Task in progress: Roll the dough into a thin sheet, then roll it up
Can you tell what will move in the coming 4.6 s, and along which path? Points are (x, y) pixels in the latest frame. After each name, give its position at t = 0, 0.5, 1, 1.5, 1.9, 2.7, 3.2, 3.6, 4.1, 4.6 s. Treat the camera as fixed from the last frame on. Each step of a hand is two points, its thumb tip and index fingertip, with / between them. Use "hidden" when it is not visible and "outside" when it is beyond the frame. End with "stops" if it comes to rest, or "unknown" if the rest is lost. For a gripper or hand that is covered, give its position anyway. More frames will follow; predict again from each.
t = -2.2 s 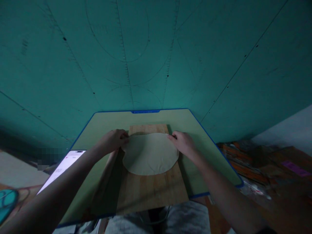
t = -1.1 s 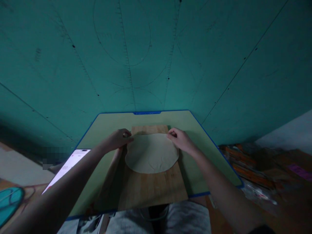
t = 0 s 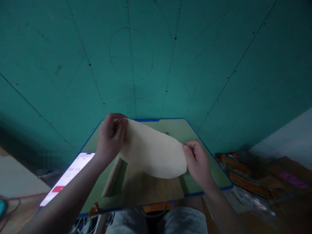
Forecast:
flat sheet of pale dough: (154, 152) (146, 159) (146, 158) (148, 160) (148, 161) (138, 186) (134, 191) (130, 181) (149, 158) (146, 164)
left hand: (126, 119)/(126, 120) (134, 138)/(129, 140) (137, 156)/(131, 163) (134, 147)/(133, 147) (140, 139)/(134, 146) (145, 157)/(142, 162) (145, 162)/(149, 161) (138, 158)/(137, 159) (146, 161)/(146, 156) unknown
right hand: (181, 145)/(182, 148) (167, 148)/(167, 149) (154, 146)/(157, 146) (156, 150)/(157, 144) (158, 146)/(160, 143) (147, 157)/(149, 162) (149, 160)/(150, 162) (145, 163)/(146, 166) (157, 128)/(151, 136) (148, 155)/(148, 148)

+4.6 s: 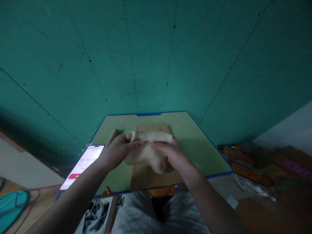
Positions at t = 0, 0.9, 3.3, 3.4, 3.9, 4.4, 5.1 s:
flat sheet of pale dough: (150, 150) (156, 154) (152, 152) stops
wooden rolling pin: (110, 140) (110, 140) hidden (120, 146) (152, 152) (154, 150) (160, 150)
right hand: (151, 143)/(151, 137) (161, 131)/(162, 131) (135, 169)/(136, 149) (138, 162)/(137, 146) (151, 134)/(147, 128) (148, 133)/(146, 126) (154, 131)/(153, 124)

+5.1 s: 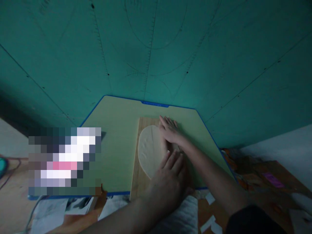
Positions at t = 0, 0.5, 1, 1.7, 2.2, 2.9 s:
wooden rolling pin: (168, 151) (155, 153) (169, 151) (167, 154) (161, 153) (161, 156)
left hand: (195, 191)/(188, 165) (164, 186)/(171, 170) (196, 192)/(192, 170) (190, 204)/(188, 168) (188, 207)/(186, 170) (187, 212)/(185, 171)
right hand: (160, 125)/(159, 117) (143, 125)/(146, 118) (160, 124)/(162, 117) (151, 127)/(154, 117) (150, 129)/(152, 117) (148, 131)/(148, 119)

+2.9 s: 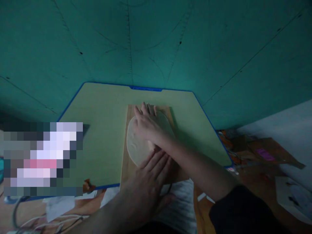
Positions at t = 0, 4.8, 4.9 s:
wooden rolling pin: (152, 146) (188, 135) (187, 139)
right hand: (138, 120)/(137, 107) (188, 130)/(193, 121) (189, 131)/(193, 123)

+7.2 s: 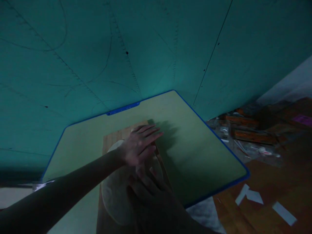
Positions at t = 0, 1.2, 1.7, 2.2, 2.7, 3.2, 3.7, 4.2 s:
wooden rolling pin: (141, 170) (155, 167) (140, 171) (158, 171) (148, 169) (130, 172) (146, 165) (127, 171)
left hand: (153, 147)/(164, 133) (175, 135)/(178, 125) (147, 143)/(155, 130) (178, 130)/(178, 122) (161, 137)/(164, 127) (132, 145)/(140, 132) (161, 140)/(166, 127) (126, 149)/(135, 135)
right hand: (130, 210)/(125, 188) (158, 208)/(147, 182) (129, 215)/(122, 196) (165, 205)/(156, 178) (136, 217)/(132, 183) (89, 232)/(95, 216) (136, 210)/(131, 180) outside/(89, 204)

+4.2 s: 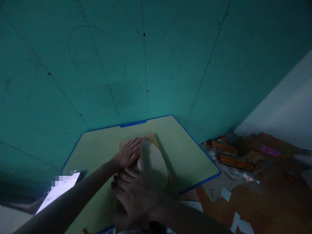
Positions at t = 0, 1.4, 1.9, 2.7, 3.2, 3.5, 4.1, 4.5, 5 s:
wooden rolling pin: (139, 166) (147, 167) (139, 172) (149, 170) (130, 179) (143, 170) (139, 173) (130, 177) (142, 169)
left hand: (138, 152)/(145, 143) (154, 151)/(157, 141) (144, 154)/(144, 142) (169, 146)/(162, 137) (133, 150)/(134, 141) (155, 145)/(153, 138) (149, 148)/(147, 139) (133, 152)/(137, 142) (158, 151)/(158, 141)
right hand: (108, 225)/(113, 186) (127, 212)/(123, 188) (105, 233)/(103, 204) (128, 220)/(122, 202) outside (124, 211)/(120, 192) (112, 217)/(110, 206) outside/(102, 224) (130, 210)/(119, 189)

